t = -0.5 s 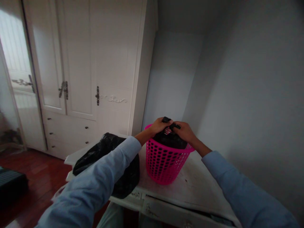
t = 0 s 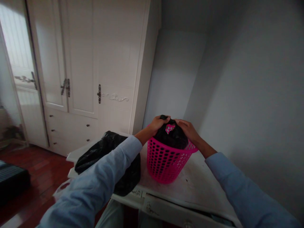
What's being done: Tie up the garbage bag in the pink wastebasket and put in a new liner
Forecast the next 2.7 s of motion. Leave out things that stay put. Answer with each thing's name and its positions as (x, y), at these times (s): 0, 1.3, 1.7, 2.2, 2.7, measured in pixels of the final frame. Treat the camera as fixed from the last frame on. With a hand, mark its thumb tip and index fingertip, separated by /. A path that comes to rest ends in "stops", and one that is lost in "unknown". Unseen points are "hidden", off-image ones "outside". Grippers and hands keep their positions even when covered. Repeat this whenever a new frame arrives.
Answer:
filled black garbage bag: (171, 136) (171, 137) (173, 138) (175, 139) (177, 137)
left hand: (171, 119)/(171, 118) (157, 112)/(160, 115) (178, 118)/(178, 122) (180, 125)/(174, 112) (168, 135)/(165, 141)
right hand: (175, 121)/(172, 122) (186, 120)/(185, 120) (175, 126)/(175, 117) (174, 126)/(174, 129) (175, 124)/(175, 126)

